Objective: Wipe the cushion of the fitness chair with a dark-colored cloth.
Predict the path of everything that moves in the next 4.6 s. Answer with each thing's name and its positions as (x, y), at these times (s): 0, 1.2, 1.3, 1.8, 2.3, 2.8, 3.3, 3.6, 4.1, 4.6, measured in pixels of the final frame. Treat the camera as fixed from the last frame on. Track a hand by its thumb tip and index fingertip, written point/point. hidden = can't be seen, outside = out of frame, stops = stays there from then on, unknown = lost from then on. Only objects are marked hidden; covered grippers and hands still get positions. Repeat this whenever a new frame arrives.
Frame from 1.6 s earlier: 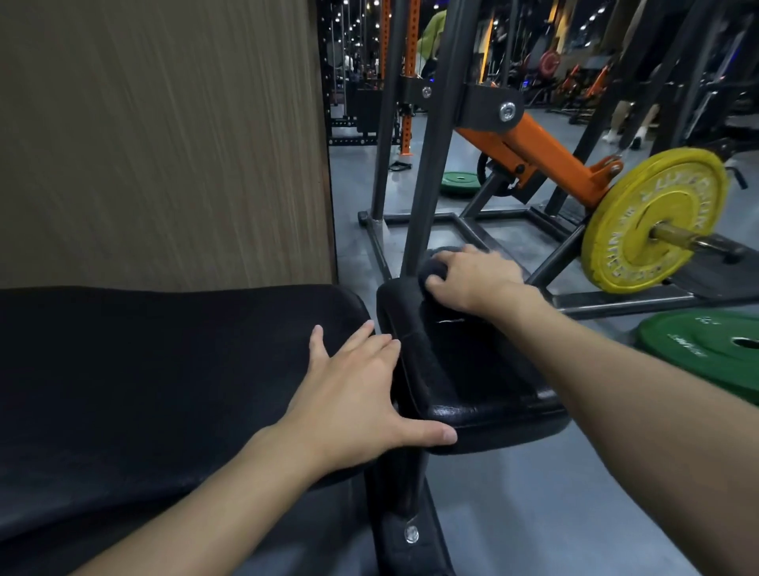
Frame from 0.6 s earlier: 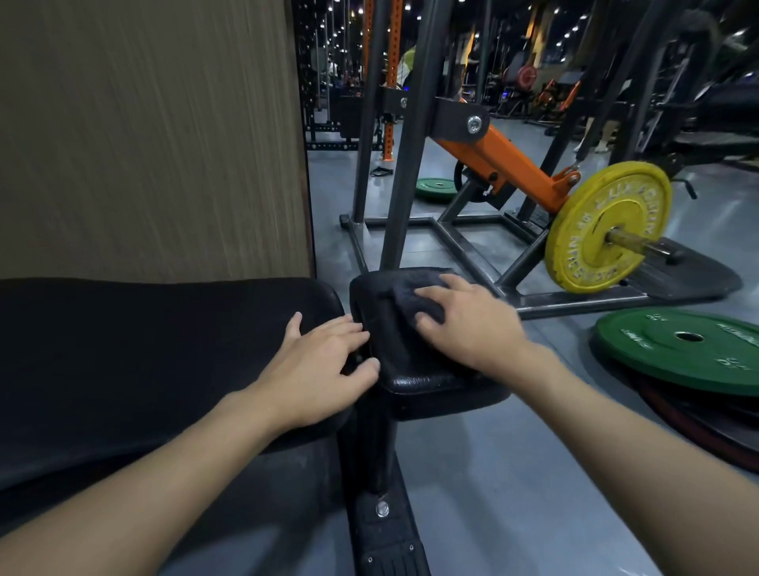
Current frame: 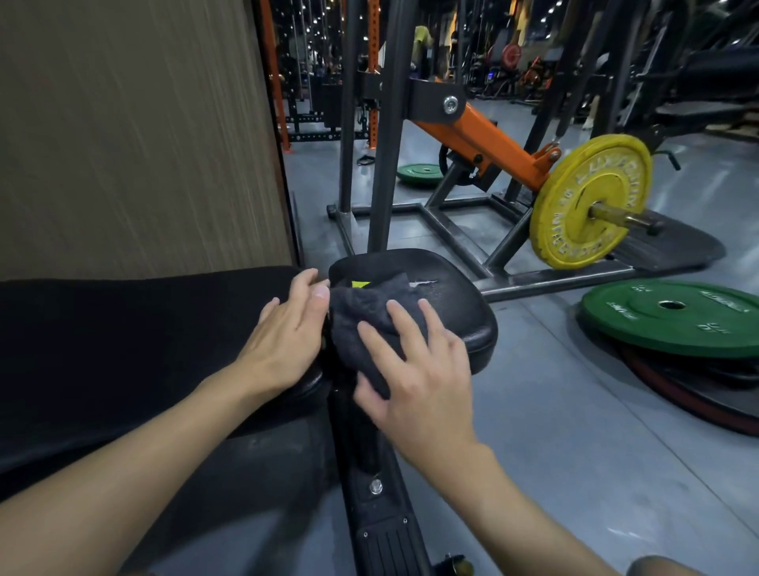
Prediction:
dark gray cloth with yellow trim: (372, 323) (491, 321) (489, 314) (471, 297) (421, 261) (372, 240) (377, 241) (377, 266) (385, 269) (426, 275)
left hand: (319, 285)/(328, 270) (390, 326)/(344, 275) (384, 335)/(343, 274) (389, 327)/(338, 279) (384, 332)/(336, 268) (333, 321)/(302, 275) (309, 329)/(297, 283) (294, 331)/(298, 285) (293, 337)/(299, 294) (357, 345)/(334, 308)
right hand: (369, 367)/(372, 328) (474, 297)/(480, 283) (473, 290)/(477, 282) (456, 276)/(466, 272) (396, 248)/(391, 251) (328, 272)/(313, 272) (318, 291)/(317, 285) (342, 339)/(345, 340) (340, 332)/(336, 345) (398, 318)/(385, 292)

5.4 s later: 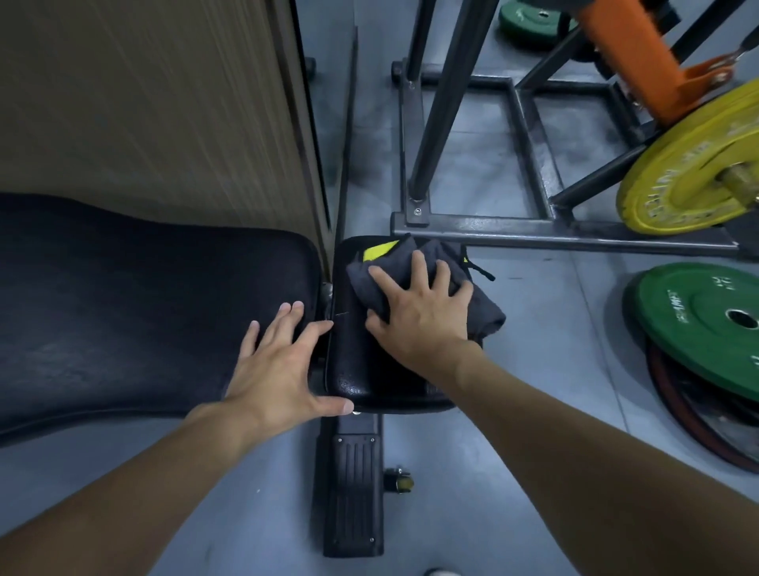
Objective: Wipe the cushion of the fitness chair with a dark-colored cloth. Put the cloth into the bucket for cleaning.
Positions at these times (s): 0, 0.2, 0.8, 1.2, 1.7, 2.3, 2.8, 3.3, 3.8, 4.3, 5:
dark gray cloth with yellow trim: (427, 283) (404, 320) (286, 315) outside hidden outside outside outside outside outside outside
left hand: (356, 403)/(330, 312) (308, 357)/(296, 296) (167, 376)/(201, 308) outside/(21, 368) outside outside outside outside outside outside outside
right hand: (368, 308)/(375, 262) (368, 361)/(354, 306) (260, 356)/(249, 298) (13, 370)/(37, 321) outside outside outside outside outside outside outside

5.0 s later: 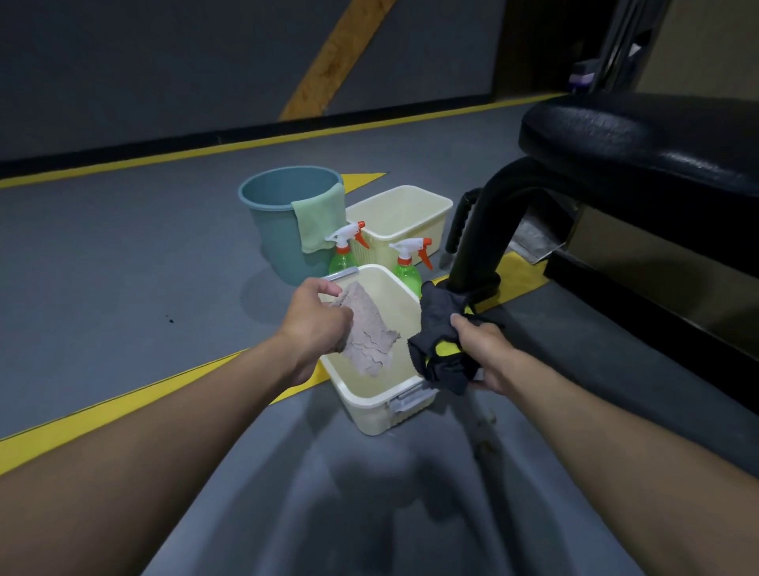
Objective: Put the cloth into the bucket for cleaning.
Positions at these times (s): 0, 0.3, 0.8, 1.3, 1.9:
small pale gray rag: (366, 330) (369, 330) (367, 329) (354, 362) (357, 408)
left hand: (338, 322)/(339, 295) (342, 325)/(342, 298) (340, 326)/(340, 296) (335, 344)/(338, 326) (327, 380)/(337, 377)
right hand: (448, 315)/(454, 330) (444, 313)/(464, 326) (464, 310)/(508, 314) (361, 332)/(366, 314) (378, 372)/(384, 377)

